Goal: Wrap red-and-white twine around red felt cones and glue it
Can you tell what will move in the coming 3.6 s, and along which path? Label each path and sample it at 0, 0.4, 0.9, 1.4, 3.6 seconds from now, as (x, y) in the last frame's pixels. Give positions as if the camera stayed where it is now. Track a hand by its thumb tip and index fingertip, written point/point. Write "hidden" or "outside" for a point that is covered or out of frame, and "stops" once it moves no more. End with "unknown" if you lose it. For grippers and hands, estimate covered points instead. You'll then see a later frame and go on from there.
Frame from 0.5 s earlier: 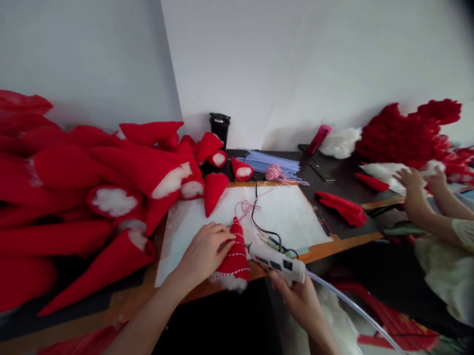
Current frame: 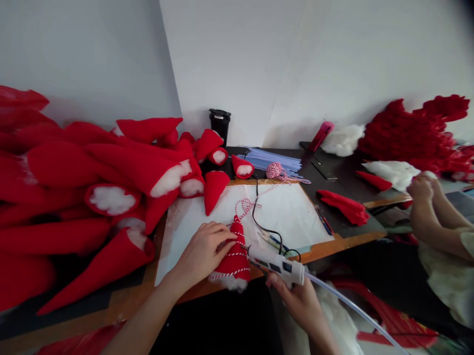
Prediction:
white hot glue gun: (280, 264) (277, 264) (279, 265) (272, 254) (271, 239)
left hand: (233, 240)/(239, 239) (231, 241)/(234, 244) (225, 243)/(234, 246) (220, 244)/(232, 247) (229, 234)/(236, 224)
right hand: (271, 272)/(269, 278) (267, 273)/(266, 281) (270, 273)/(270, 282) (262, 262)/(260, 262) (262, 243)/(256, 244)

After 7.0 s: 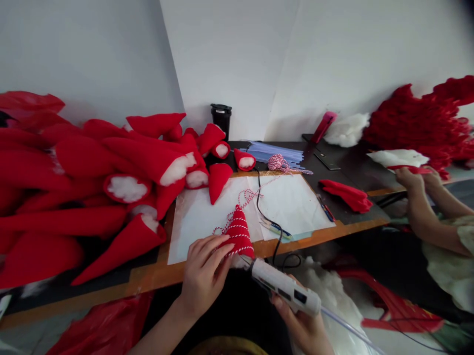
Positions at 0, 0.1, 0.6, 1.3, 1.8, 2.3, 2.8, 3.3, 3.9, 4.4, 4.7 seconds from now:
white hot glue gun: (285, 287) (286, 286) (286, 255) (292, 237) (302, 233) (302, 235) (304, 235) (303, 279) (302, 293) stops
left hand: (226, 252)/(235, 245) (226, 258)/(234, 247) (345, 325)/(353, 315) (337, 310)/(348, 291) (265, 256)/(274, 255) (234, 247)/(239, 243) (246, 255)/(254, 254) (229, 250)/(241, 246) (251, 247)/(253, 247) stops
right hand: (276, 301)/(280, 284) (277, 300)/(282, 281) (299, 297)/(291, 292) (289, 251)/(290, 253) (303, 237)/(287, 236) (303, 239)/(287, 245) (302, 240)/(286, 244) (297, 289)/(286, 294) (288, 306)/(291, 303) (292, 300)/(293, 298) (292, 304)/(291, 293)

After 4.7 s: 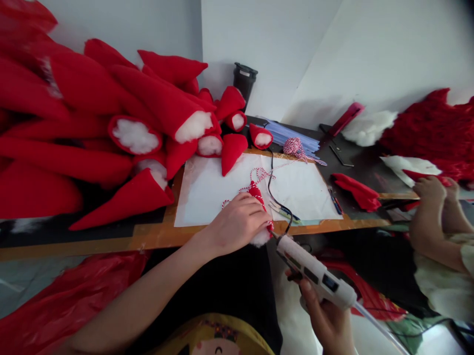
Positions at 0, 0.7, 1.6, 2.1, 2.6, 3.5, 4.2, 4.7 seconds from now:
white hot glue gun: (314, 273) (312, 271) (307, 266) (331, 252) (347, 231) (382, 183) (380, 190) (374, 200)
left hand: (271, 221)/(270, 223) (269, 222)/(270, 222) (403, 354)/(392, 342) (421, 341)/(418, 351) (388, 251)/(373, 248) (355, 219)/(339, 227) (338, 215)/(325, 224) (355, 231)/(340, 241)
right hand: (300, 281)/(298, 271) (301, 278)/(296, 275) (326, 285)/(318, 303) (353, 305)/(325, 307) unknown

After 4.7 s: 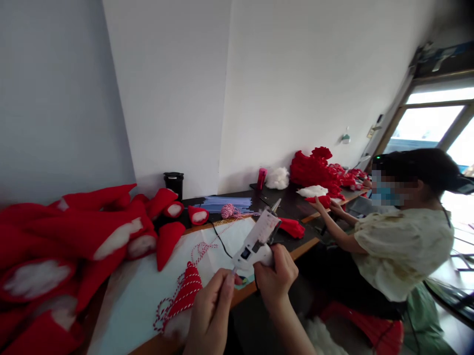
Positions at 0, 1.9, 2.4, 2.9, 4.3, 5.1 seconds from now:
white hot glue gun: (257, 243) hidden (244, 327) (254, 263) (249, 254) (249, 254)
small thread snips: (222, 280) (222, 280) (222, 280) (222, 280) (215, 308) (194, 326)
length of red-and-white twine: (200, 251) (200, 251) (200, 251) (200, 251) (182, 281) (179, 283)
left hand: (232, 276)/(238, 287) (200, 298)/(202, 300) (199, 299)/(203, 300) (190, 305)/(198, 299) (170, 328)/(179, 322) (175, 332)/(182, 327)

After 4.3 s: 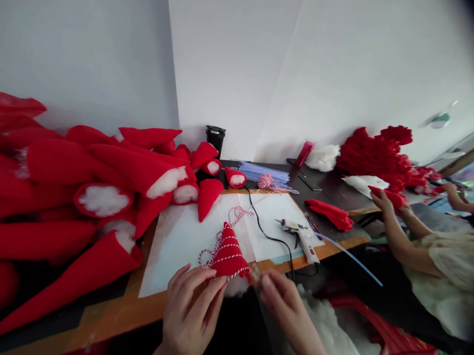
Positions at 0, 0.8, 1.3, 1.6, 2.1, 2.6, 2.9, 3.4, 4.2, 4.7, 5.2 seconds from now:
red felt cone wrapped in twine: (230, 258) (230, 258) (232, 258) (230, 261) (239, 253) (240, 251) (239, 252) (239, 252) (237, 253) stops
small thread snips: (256, 275) (237, 287) (238, 285) (272, 253) (266, 246) stops
left hand: (215, 280)/(224, 279) (219, 285)/(227, 285) (216, 288)/(225, 287) (200, 266)/(190, 243) (239, 265)/(250, 260) (245, 258)/(252, 256) (248, 277)/(250, 272) (242, 270)/(249, 269) (235, 275)/(243, 273) (234, 276)/(245, 271) (235, 280)/(242, 271)
right hand: (262, 273)/(254, 283) (237, 289)/(236, 311) (238, 296)/(236, 324) (267, 257)/(267, 251) (260, 274)/(255, 259) (258, 277)/(251, 265) (255, 283)/(257, 257) (256, 279)/(255, 260) (257, 277)/(254, 265) stops

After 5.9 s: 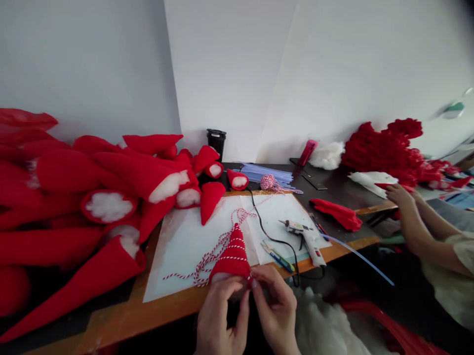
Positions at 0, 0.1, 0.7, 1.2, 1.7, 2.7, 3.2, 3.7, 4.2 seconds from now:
red felt cone wrapped in twine: (233, 257) (232, 258) (231, 256) (225, 254) (223, 262) outside hidden hidden hidden
left hand: (238, 294)/(243, 289) (239, 292)/(242, 285) (218, 274)/(227, 261) (216, 277)/(217, 268) (229, 290)/(210, 249) outside unknown
right hand: (256, 282)/(251, 277) (255, 283)/(251, 275) (244, 287)/(236, 278) (238, 286)/(236, 273) (245, 257)/(239, 248) unknown

